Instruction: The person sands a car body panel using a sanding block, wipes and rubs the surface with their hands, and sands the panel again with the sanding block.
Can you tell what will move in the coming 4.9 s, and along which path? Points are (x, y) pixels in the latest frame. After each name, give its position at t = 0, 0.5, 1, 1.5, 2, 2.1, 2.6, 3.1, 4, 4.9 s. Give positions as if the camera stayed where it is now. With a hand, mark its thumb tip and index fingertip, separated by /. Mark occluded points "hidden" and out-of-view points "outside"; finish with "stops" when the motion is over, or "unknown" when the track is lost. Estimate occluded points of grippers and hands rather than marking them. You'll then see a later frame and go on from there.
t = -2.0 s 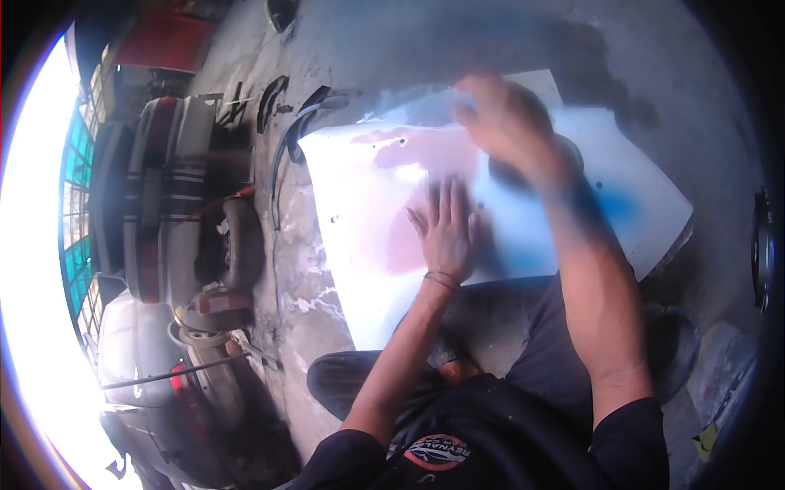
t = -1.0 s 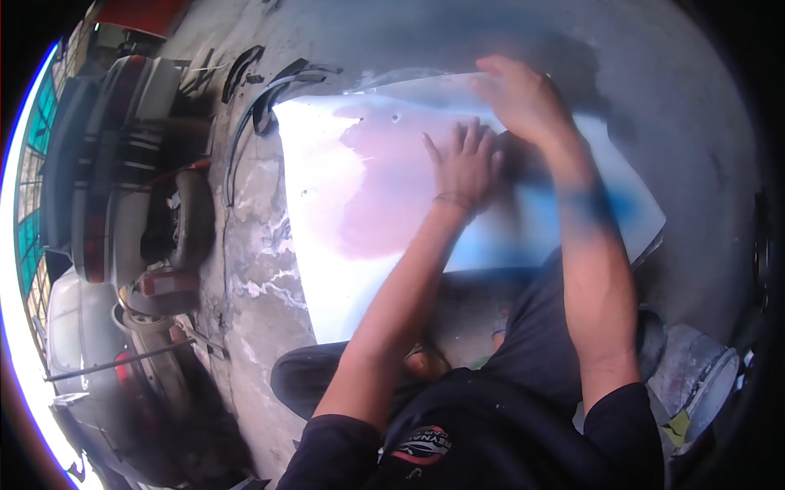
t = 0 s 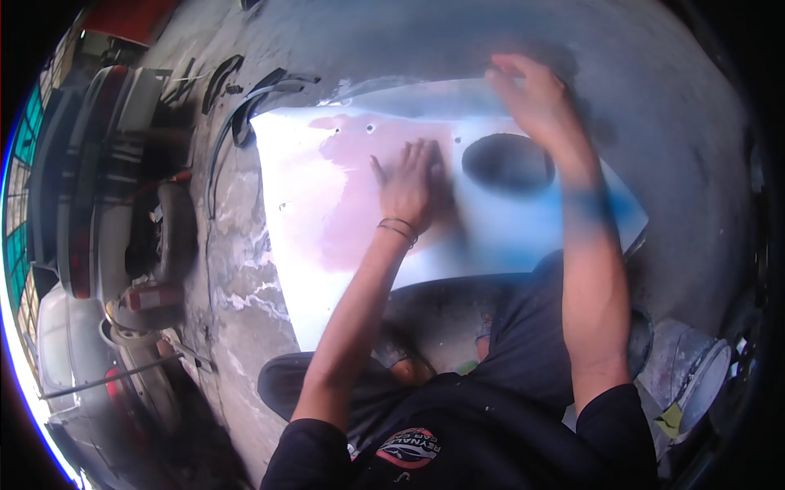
small dark sanding block: (421, 157) (361, 135) (327, 121) (330, 118) (334, 133) (316, 127) (316, 126) (316, 124) (373, 124) (389, 132)
left hand: (441, 171)/(429, 140) (383, 141)/(369, 119) (349, 124)/(342, 110) (349, 114)/(334, 105) (357, 132)/(336, 119) (334, 125)/(317, 113) unknown
right hand: (492, 73)/(501, 59) (493, 78)/(498, 61) (470, 80)/(476, 63) (444, 92)/(445, 70) (431, 93)/(428, 71) (428, 98)/(426, 76) (421, 104)/(418, 79) (416, 105)/(414, 79) (421, 94)/(419, 71) (415, 95)/(418, 72)

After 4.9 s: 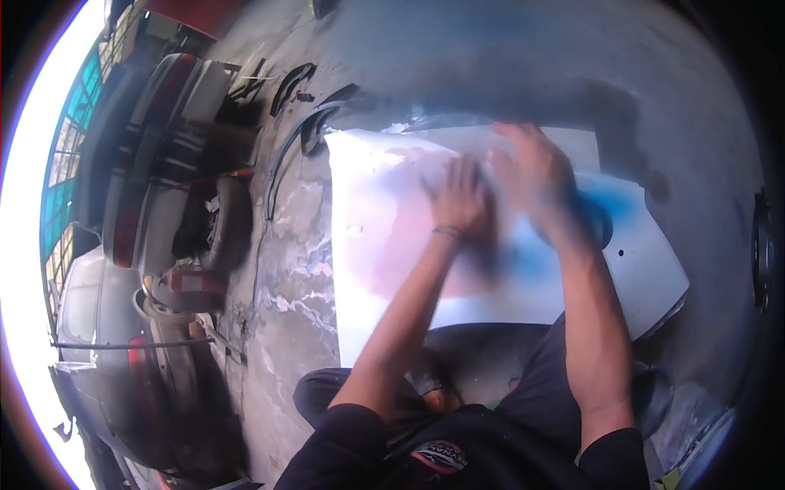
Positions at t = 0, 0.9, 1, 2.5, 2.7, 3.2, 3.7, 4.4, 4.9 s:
small dark sanding block: (464, 173) (356, 172) (353, 170) (352, 167) (363, 176) (345, 177) (359, 176) (339, 184) (363, 179)
left hand: (479, 187)/(468, 160) (378, 168)/(356, 159) (371, 163)/(350, 156) (365, 158)/(350, 150) (380, 177)/(361, 164) (358, 171)/(344, 162) (379, 179)/(362, 163) (356, 186)/(338, 171) (382, 186)/(367, 166)
right hand: (501, 151)/(505, 127) (477, 172)/(483, 151) (476, 177)/(481, 155) (465, 256)/(455, 190) stops

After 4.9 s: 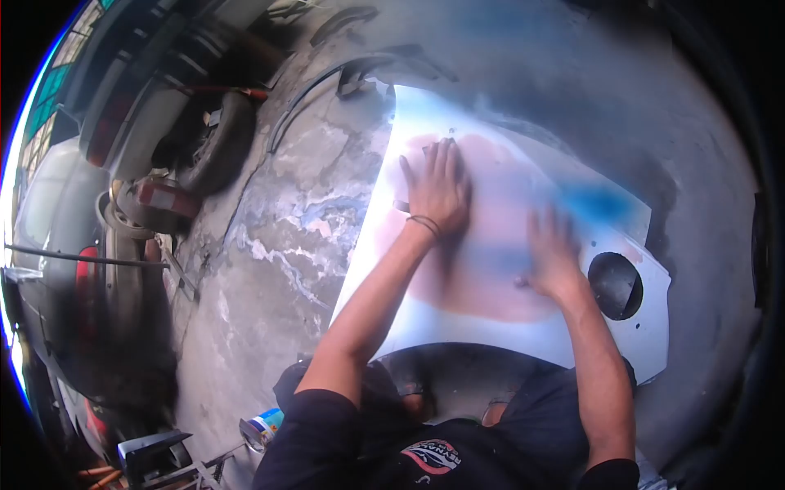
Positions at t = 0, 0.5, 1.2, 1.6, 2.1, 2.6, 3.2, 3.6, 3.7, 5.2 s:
small dark sanding block: (440, 157) (478, 216) (421, 328) (371, 292) (400, 169) (406, 171) (443, 192) (452, 173) (452, 171) (423, 150)
left hand: (463, 175)/(449, 144) (485, 217)/(470, 188) (241, 295)/(256, 274) (311, 258)/(302, 240) (388, 276)/(355, 217) (408, 271)/(360, 208) stops
right hand: (519, 284)/(536, 211) (489, 207)/(483, 188) (415, 346)/(408, 317) (370, 309)/(362, 279) (383, 185)/(390, 155) (400, 184)/(412, 158) (426, 208)/(438, 179) (438, 184)/(454, 159) (434, 182)/(447, 154) (413, 168)/(415, 141)

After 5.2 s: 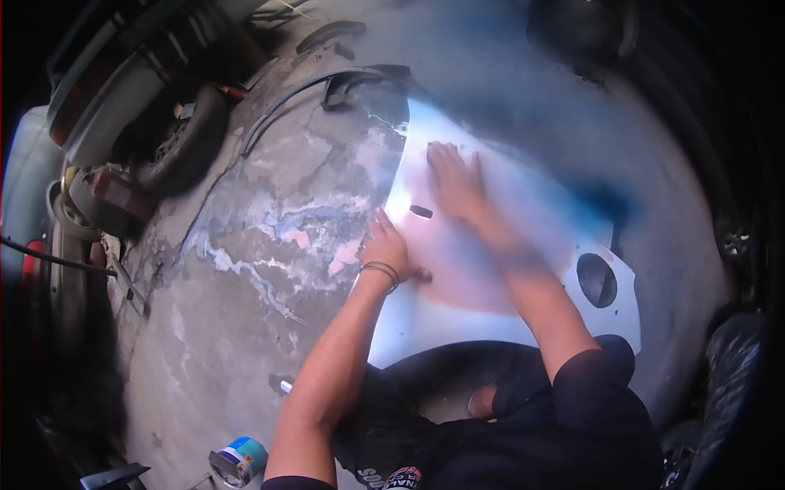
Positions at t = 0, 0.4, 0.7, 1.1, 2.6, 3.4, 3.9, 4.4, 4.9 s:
small dark sanding block: (443, 160) (445, 155) (448, 155) (454, 154) (460, 168) (409, 172) (405, 186) (419, 152) (427, 156)
left hand: (425, 275)/(374, 211) (425, 274)/(372, 211) (426, 274)/(372, 212) (424, 273)/(372, 211) (425, 273)/(372, 211) (427, 275)/(374, 212) (425, 277)/(374, 214) (416, 260)/(374, 214) (424, 273)/(372, 213)
right hand: (433, 176)/(435, 151) (438, 170)/(434, 148) (444, 170)/(439, 147) (446, 165)/(445, 142) (450, 182)/(451, 156) (409, 188)/(406, 158) (408, 207)/(397, 181) (413, 179)/(407, 152) (418, 167)/(428, 147)

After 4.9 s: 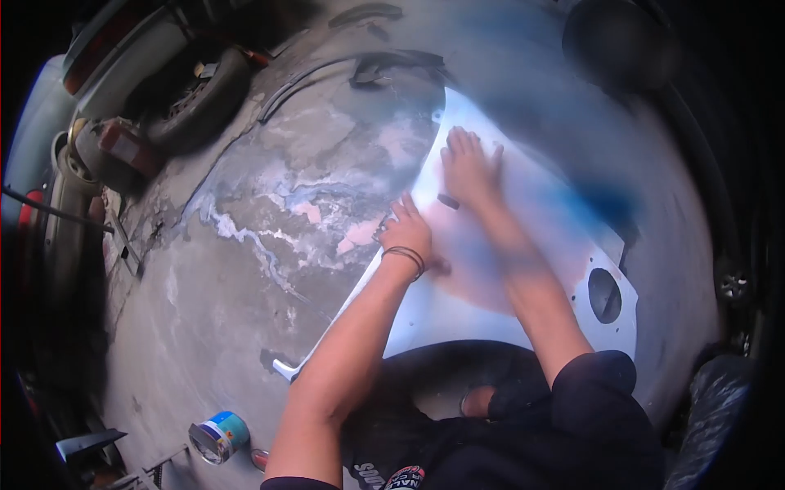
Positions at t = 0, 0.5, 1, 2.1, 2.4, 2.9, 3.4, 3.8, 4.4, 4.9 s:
small dark sanding block: (462, 146) (507, 174) (522, 206) (563, 256) (564, 265) (579, 260) (586, 258) (565, 248) (574, 234) (596, 267)
right hand: (453, 156)/(464, 138) (492, 186)/(500, 163) (507, 216)/(516, 194) (554, 270)/(558, 245) (551, 278)/(559, 253) (563, 271)/(573, 250) (572, 268)/(579, 250) (553, 241)/(562, 229) (567, 245)/(571, 226) (585, 279)/(592, 262)

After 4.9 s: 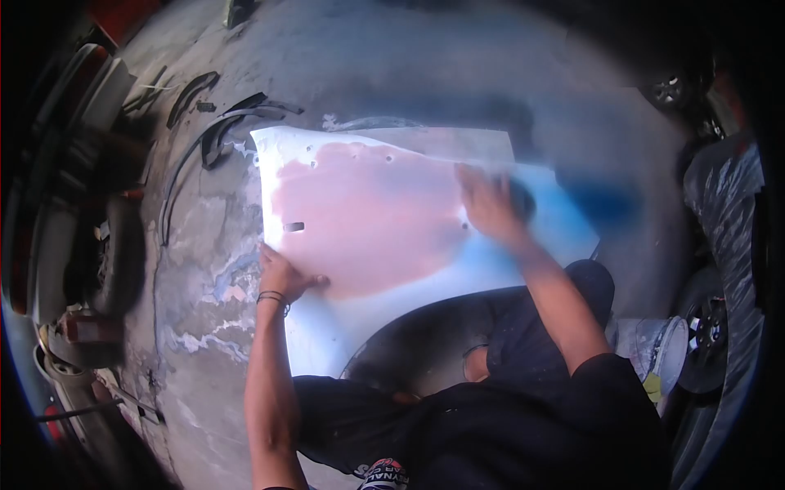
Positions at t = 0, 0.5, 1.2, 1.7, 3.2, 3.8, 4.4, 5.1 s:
small dark sanding block: (471, 181) (451, 202) (422, 172) (372, 147) (329, 157) (304, 148) (278, 191) (279, 185)
right hand: (468, 199)/(464, 179) (439, 219)/(441, 190) (403, 179)/(412, 159) (368, 160)/(365, 138) (330, 172)/(321, 151) (304, 167)/(294, 143) (283, 212)/(270, 190) (285, 196)/(272, 176)

